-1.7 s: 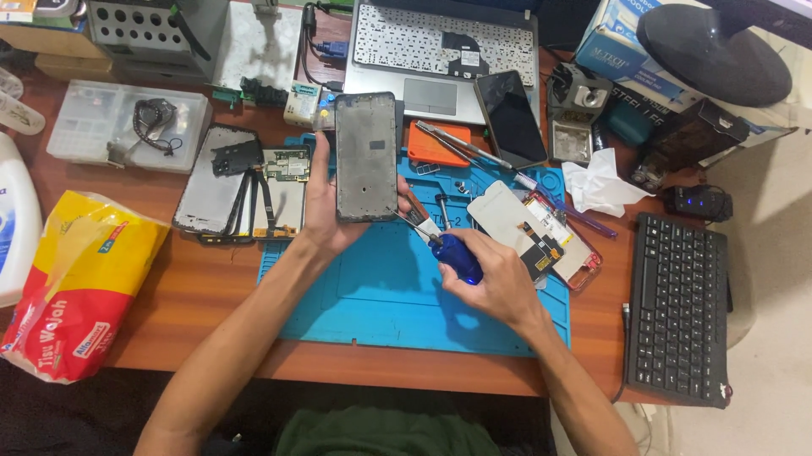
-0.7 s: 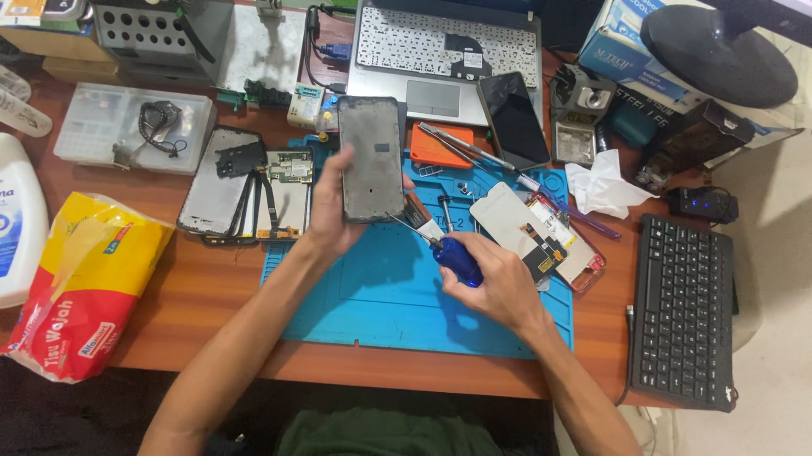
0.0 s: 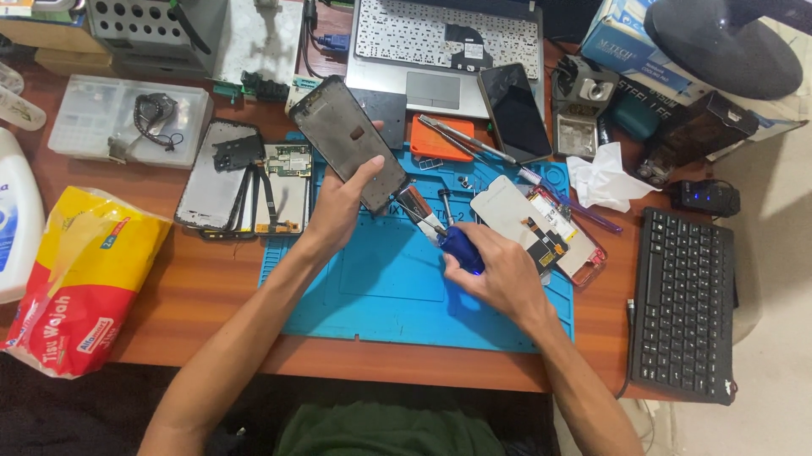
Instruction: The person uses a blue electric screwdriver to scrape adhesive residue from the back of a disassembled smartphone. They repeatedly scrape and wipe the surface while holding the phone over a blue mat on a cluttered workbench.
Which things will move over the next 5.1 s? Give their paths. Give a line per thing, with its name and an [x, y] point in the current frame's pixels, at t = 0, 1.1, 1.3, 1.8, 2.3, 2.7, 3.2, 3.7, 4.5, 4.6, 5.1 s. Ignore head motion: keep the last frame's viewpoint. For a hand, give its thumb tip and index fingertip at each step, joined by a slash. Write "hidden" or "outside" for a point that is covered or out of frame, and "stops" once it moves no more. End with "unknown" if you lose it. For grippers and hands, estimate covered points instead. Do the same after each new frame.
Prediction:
gray smartphone frame: [348, 144] [347, 145] [348, 147] [338, 147] [345, 149] [395, 175] [437, 227] [378, 217] [370, 206] stops
blue electric screwdriver: [462, 250] [456, 256] [457, 255] [450, 262] [453, 265] [474, 275] [508, 243] [489, 232] [482, 237] stops
left hand: [383, 157]/[379, 125] [381, 158]/[374, 126] [382, 159]/[373, 128] [368, 151]/[355, 122] [365, 149]/[364, 120] [436, 193]/[413, 161] [374, 164]/[448, 206] [386, 150]/[420, 198] [380, 148]/[408, 189] stops
right hand: [442, 257]/[454, 231] [436, 264]/[447, 238] [437, 264]/[448, 237] [430, 274]/[436, 251] [433, 271]/[430, 269] [465, 252]/[444, 244] [517, 214]/[486, 201] [465, 239]/[480, 212] [460, 242]/[477, 220] stops

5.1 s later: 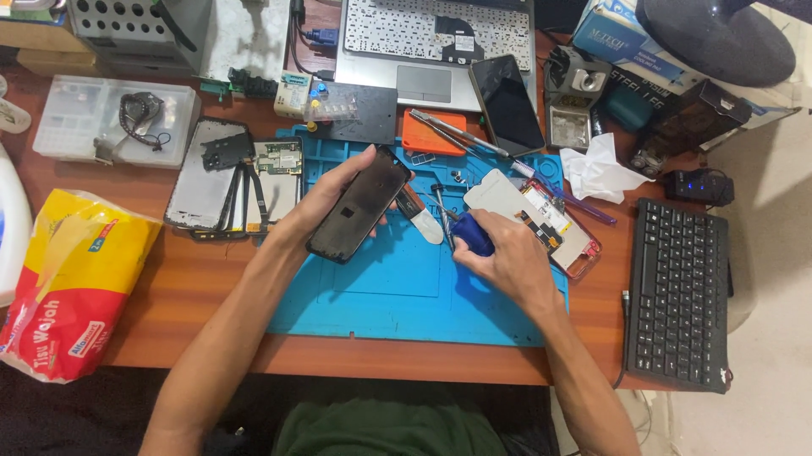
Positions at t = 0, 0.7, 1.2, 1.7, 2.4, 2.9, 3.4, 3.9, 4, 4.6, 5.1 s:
gray smartphone frame: [359, 205] [359, 203] [359, 206] [362, 210] [414, 272] [423, 279] [427, 286] [436, 291] [436, 290] [440, 262] [433, 262]
blue electric screwdriver: [472, 234] [471, 234] [474, 234] [472, 240] [472, 266] [479, 266] [476, 269] [480, 269] [480, 270] [501, 255] [493, 257]
left hand: [367, 150]/[394, 190] [369, 147]/[395, 189] [368, 144]/[399, 188] [371, 146]/[402, 185] [417, 206]/[420, 193] [404, 200]/[398, 200] [393, 210]/[386, 214] [390, 221]/[380, 224] [391, 218]/[382, 221] [391, 189]/[392, 186] [390, 186]/[388, 193]
right hand: [447, 240]/[467, 219] [447, 241]/[464, 221] [448, 240]/[467, 220] [453, 246]/[457, 233] [449, 247]/[435, 246] [453, 255]/[441, 255] [450, 260]/[440, 261] [453, 266]/[446, 264] [454, 265]/[446, 264] [484, 236]/[465, 236] [475, 237]/[461, 241]

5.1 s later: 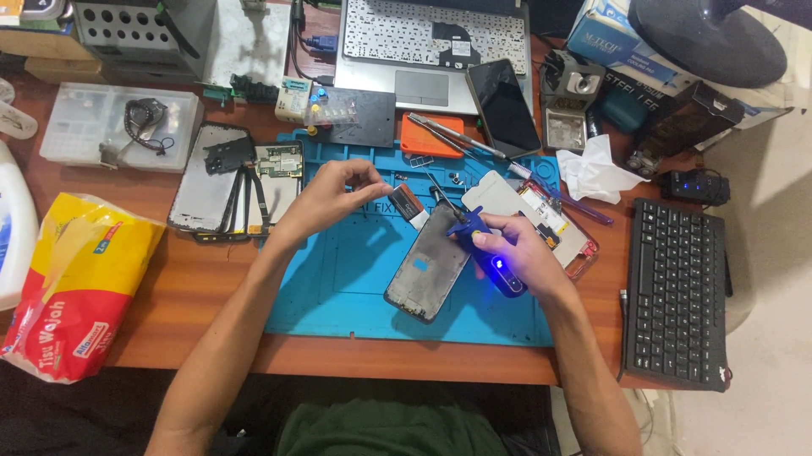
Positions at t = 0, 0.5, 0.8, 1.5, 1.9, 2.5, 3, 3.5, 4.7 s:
gray smartphone frame: [430, 262] [430, 260] [422, 252] [368, 189] [364, 189] [365, 191] [363, 193] [363, 191] [366, 169]
blue electric screwdriver: [490, 256] [492, 254] [493, 254] [482, 225] [480, 228] [477, 231] [474, 236] [464, 242] [457, 242]
left hand: [388, 187]/[386, 194] [384, 188]/[395, 195] [435, 185]/[446, 213] [366, 143]/[408, 186] [364, 137]/[399, 184] [368, 138]/[392, 185] [374, 134]/[392, 185] [373, 137]/[384, 189] [345, 130]/[388, 150]
right hand: [472, 236]/[458, 241] [478, 233]/[458, 235] [480, 231]/[455, 234] [460, 230]/[475, 210] [458, 233]/[474, 211] [455, 235]/[473, 217] [450, 240]/[468, 222] [438, 249]/[456, 230] [435, 249]/[452, 225]

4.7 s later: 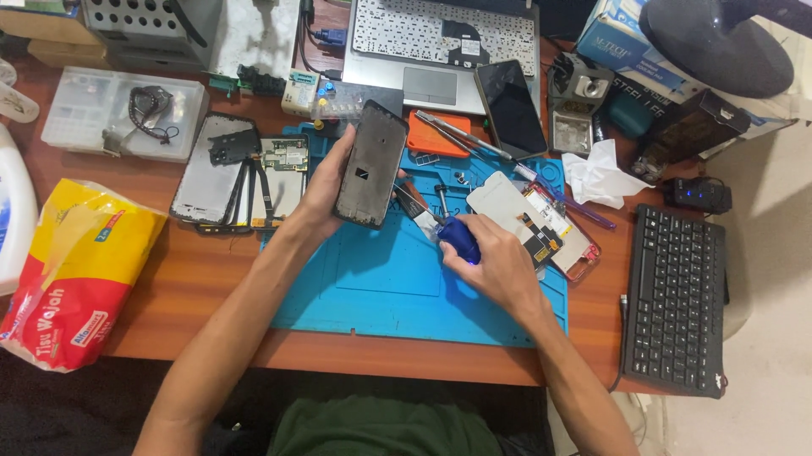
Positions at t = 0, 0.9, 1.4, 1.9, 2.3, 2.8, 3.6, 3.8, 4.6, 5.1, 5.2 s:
blue electric screwdriver: [459, 241] [457, 242] [457, 242] [458, 245] [457, 244] [456, 248] stops
right hand: [437, 246]/[455, 224] [437, 250]/[453, 226] [437, 250]/[452, 226] [438, 250]/[451, 228] [439, 251]/[452, 229] [433, 254]/[448, 235] stops

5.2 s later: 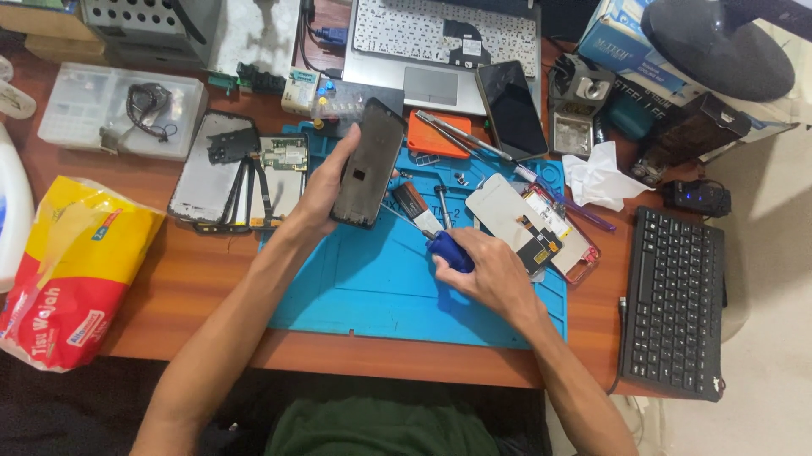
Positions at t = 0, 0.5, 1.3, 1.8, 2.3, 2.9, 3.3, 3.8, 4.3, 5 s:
gray smartphone frame: [368, 163] [358, 149] [347, 146] [345, 147] [334, 143] [425, 217] [428, 198] [384, 186] [375, 189] [372, 184]
blue electric screwdriver: [450, 252] [447, 258] [449, 254] [445, 256] [439, 265] [484, 253] [484, 255] [479, 234] [479, 231] [464, 244]
left hand: [355, 128]/[386, 150] [329, 114]/[375, 133] [303, 125]/[372, 128] [302, 132]/[369, 130] [288, 133]/[356, 127] [396, 181]/[434, 209] [410, 189]/[437, 175] [380, 152]/[415, 181] [380, 145]/[400, 194] [382, 141]/[393, 184]
right hand: [429, 260]/[443, 238] [431, 268]/[438, 244] [431, 261]/[442, 241] [428, 264]/[436, 244] [423, 275]/[428, 252] [476, 236]/[463, 217] [485, 217]/[451, 222] [458, 236]/[472, 217] [459, 235]/[477, 219] [441, 249]/[458, 230]

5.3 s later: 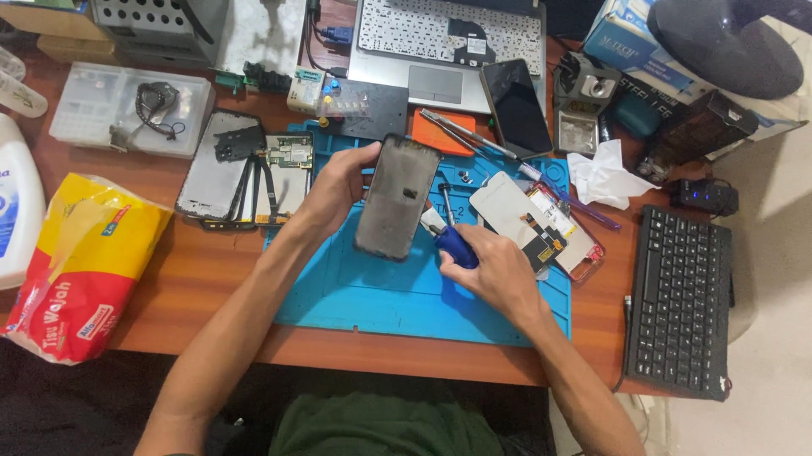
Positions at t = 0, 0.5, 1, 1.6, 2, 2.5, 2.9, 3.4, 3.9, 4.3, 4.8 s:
gray smartphone frame: [396, 198] [392, 225] [401, 243] [401, 213] [373, 203] [367, 184] [370, 178] [367, 170] [359, 155] [350, 150] [343, 149]
blue electric screwdriver: [457, 248] [474, 233] [487, 226] [488, 225] [469, 236] [461, 243] [459, 246] [458, 249] [461, 246] [456, 248] [446, 255]
left hand: [384, 141]/[400, 160] [415, 199]/[424, 175] [421, 235]/[420, 207] [422, 181]/[409, 175] [372, 142]/[402, 173] [351, 130]/[390, 157] [357, 130]/[396, 152] [346, 123]/[393, 145] [318, 112]/[379, 121] [302, 115]/[376, 123] [290, 128]/[364, 118]
right hand: [436, 257]/[452, 235] [453, 236]/[472, 215] [468, 224]/[487, 205] [465, 223]/[488, 201] [446, 243]/[467, 218] [440, 252]/[457, 225] [438, 252]/[454, 228] [436, 256]/[452, 231] [442, 253]/[455, 226] [437, 256]/[450, 228] [427, 260]/[439, 231]

